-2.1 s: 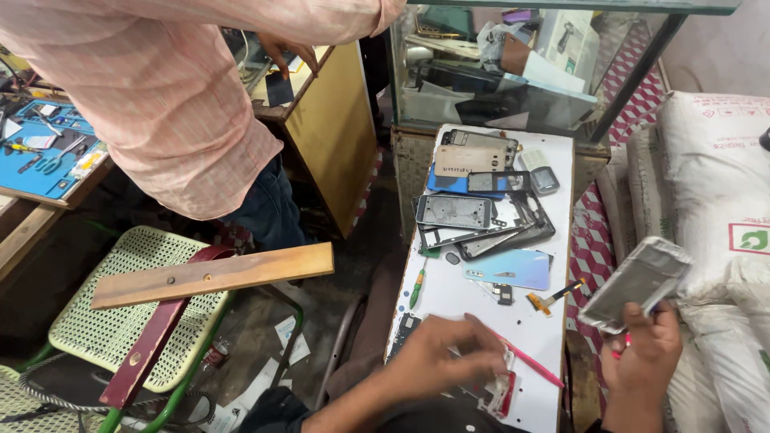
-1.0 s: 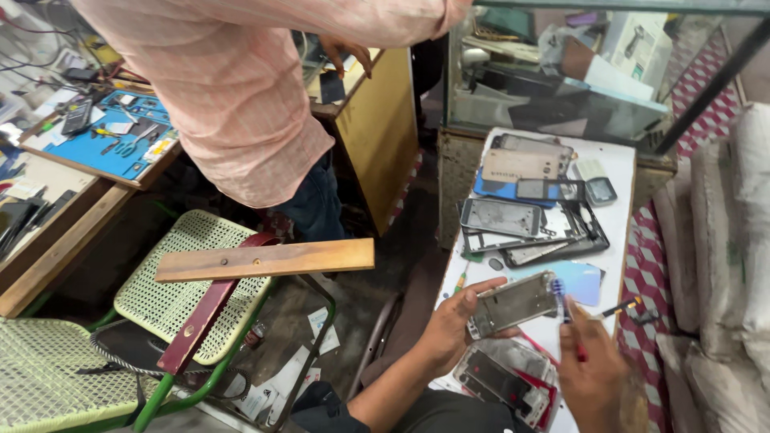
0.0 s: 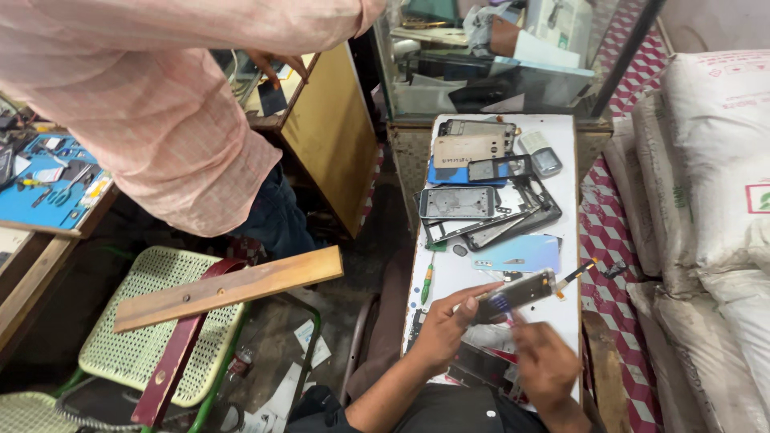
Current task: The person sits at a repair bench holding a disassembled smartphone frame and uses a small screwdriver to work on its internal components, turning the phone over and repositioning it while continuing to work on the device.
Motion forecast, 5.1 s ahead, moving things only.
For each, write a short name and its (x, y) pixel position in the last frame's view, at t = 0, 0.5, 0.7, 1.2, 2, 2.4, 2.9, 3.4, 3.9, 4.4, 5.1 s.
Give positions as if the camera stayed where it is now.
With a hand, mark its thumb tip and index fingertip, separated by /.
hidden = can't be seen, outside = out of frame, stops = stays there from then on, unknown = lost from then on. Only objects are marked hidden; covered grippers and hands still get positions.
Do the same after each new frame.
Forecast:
silver smartphone frame: (511, 297) (479, 260) (486, 266) (473, 284) (475, 300) (482, 332) (488, 339) (500, 368) (507, 359) (499, 355) (510, 382)
blue and red toothbrush: (517, 331) (522, 275) (500, 300) (529, 300) (492, 335) (512, 327) (515, 350) (531, 362) (547, 339) (524, 372) (538, 376)
left hand: (472, 298)/(500, 291) (446, 266)/(466, 259) (445, 264)/(467, 259) (436, 292)/(459, 282) (457, 320)/(454, 316) (474, 352)/(466, 287) (485, 362)/(489, 285) (496, 380)/(509, 309) (509, 378)/(507, 301) (504, 375)/(508, 300) (512, 396)/(519, 318)
right hand: (516, 328)/(513, 320) (515, 286)/(513, 288) (512, 286)/(515, 288) (522, 301)/(527, 283) (487, 334)/(484, 309) (504, 332)/(503, 306) (509, 350)/(510, 320) (518, 361)/(514, 334) (542, 337)/(546, 313) (513, 373)/(512, 343) (524, 378)/(523, 333)

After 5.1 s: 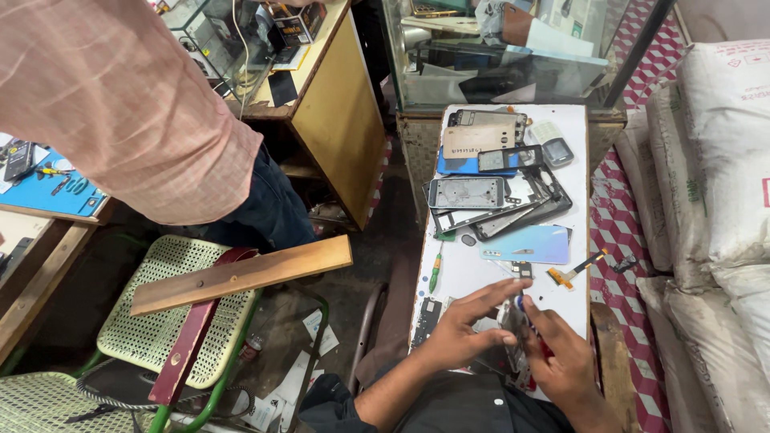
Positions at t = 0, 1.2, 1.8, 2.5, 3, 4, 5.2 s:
silver smartphone frame: (514, 333) (515, 318) (526, 282) (536, 278) (533, 270) (536, 285) (537, 289)
blue and red toothbrush: (537, 333) (547, 310) (553, 283) (566, 276) (545, 290) (559, 296) (560, 292)
left hand: (515, 343)/(522, 284) (512, 328)/(519, 272) (519, 294)/(526, 246) (532, 281)/(539, 236) (531, 277)/(536, 233) (536, 283)/(541, 239) (538, 282)/(546, 237)
right hand: (525, 336)/(525, 298) (534, 303)/(533, 279) (552, 284)/(546, 277) (558, 272)/(556, 250) (540, 286)/(541, 263) (546, 285)/(547, 264) (550, 282)/(552, 260)

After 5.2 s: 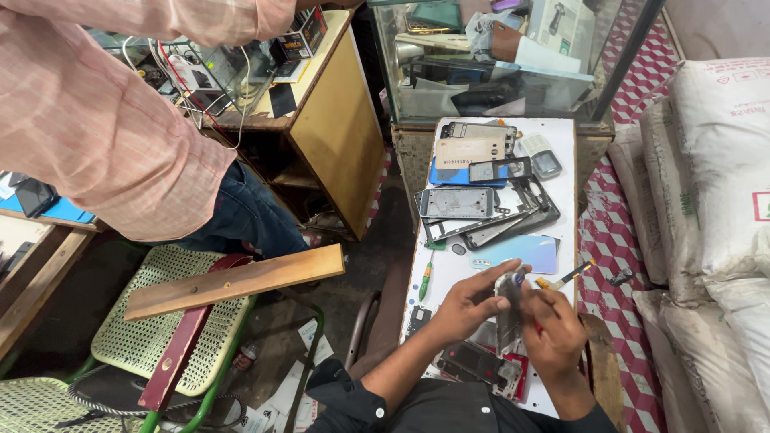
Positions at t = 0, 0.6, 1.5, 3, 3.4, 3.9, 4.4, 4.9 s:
silver smartphone frame: (508, 312) (506, 298) (505, 300) (513, 299) stops
blue and red toothbrush: (532, 314) (523, 309) (527, 309) (544, 298) (536, 302) (525, 309) (541, 296) (532, 307)
right hand: (523, 303)/(524, 282) (523, 304)/(520, 283) (520, 301)/(520, 286) (532, 288)/(537, 266) (526, 293)/(530, 271) (517, 298)/(517, 278) (532, 286)/(537, 268) (523, 297)/(521, 278)

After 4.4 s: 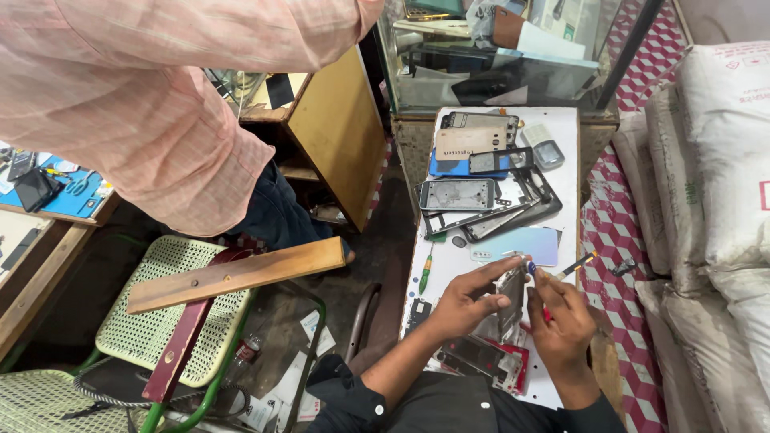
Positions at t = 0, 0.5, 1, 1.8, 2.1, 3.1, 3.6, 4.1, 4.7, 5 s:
blue and red toothbrush: (543, 302) (533, 313) (531, 310) (532, 311) (535, 304) (530, 307) (528, 305) (534, 298) (518, 309) (524, 304)
right hand: (533, 291)/(539, 273) (525, 302)/(522, 283) (522, 303)/(524, 280) (522, 299)/(524, 279) (523, 297)/(525, 274) (517, 298)/(518, 275) (520, 296)/(519, 275) (523, 291)/(528, 267) (508, 301)/(509, 282) (513, 297)/(516, 273)

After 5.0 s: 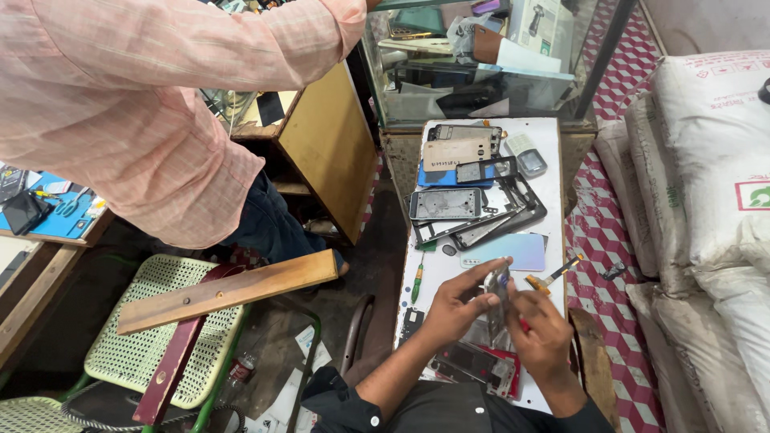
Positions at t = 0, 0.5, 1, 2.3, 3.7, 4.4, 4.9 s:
silver smartphone frame: (496, 304) (496, 302) (489, 297) (492, 304) (483, 300) (454, 271) (486, 291)
blue and red toothbrush: (517, 313) (513, 319) (519, 312) (526, 299) (511, 301) (510, 290) (553, 276)
left hand: (497, 301)/(502, 262) (498, 300)/(504, 263) (485, 287)/(501, 261) (496, 290)/(503, 257) (487, 295)/(493, 258) (445, 264)/(441, 231) (461, 295)/(473, 284)
right hand: (507, 306)/(509, 282) (503, 313)/(504, 288) (508, 302)/(510, 279) (516, 294)/(519, 272) (505, 291)/(502, 280) (493, 290)/(508, 263) (525, 278)/(544, 261)

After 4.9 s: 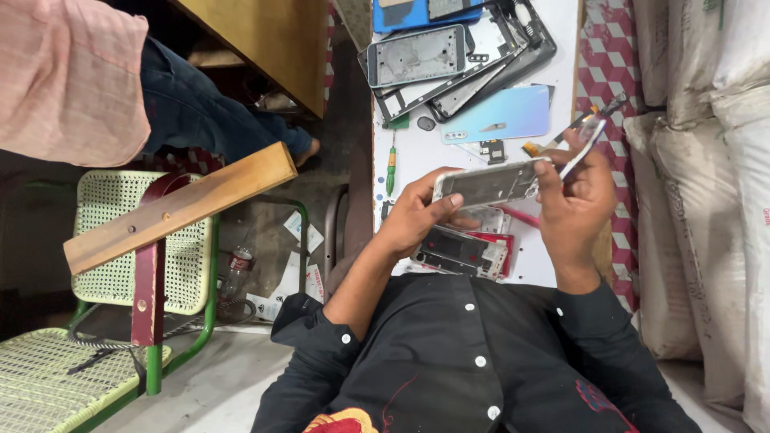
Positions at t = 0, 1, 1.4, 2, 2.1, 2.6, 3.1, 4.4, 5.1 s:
silver smartphone frame: (490, 185) (497, 171) (505, 182) (514, 192) (517, 190) (520, 205) (507, 187) (516, 193) (513, 192)
blue and red toothbrush: (577, 156) (495, 214) (542, 195) (564, 190) (567, 192) (562, 194) (547, 187) (543, 197) (537, 206)
left hand: (459, 195)/(473, 177) (460, 183)/(493, 148) (466, 192)/(505, 161) (490, 213)/(511, 175) (496, 216)/(513, 176) (509, 245)/(514, 197) (519, 220)/(510, 159) (506, 220)/(519, 168) (503, 211)/(514, 164)
right hand: (540, 163)/(565, 136) (491, 207)/(483, 185) (521, 188)/(530, 163) (546, 181)/(561, 155) (546, 184)/(564, 156) (544, 180)/(554, 149) (531, 183)/(547, 146) (531, 187)/(549, 154) (521, 195)/(540, 160)

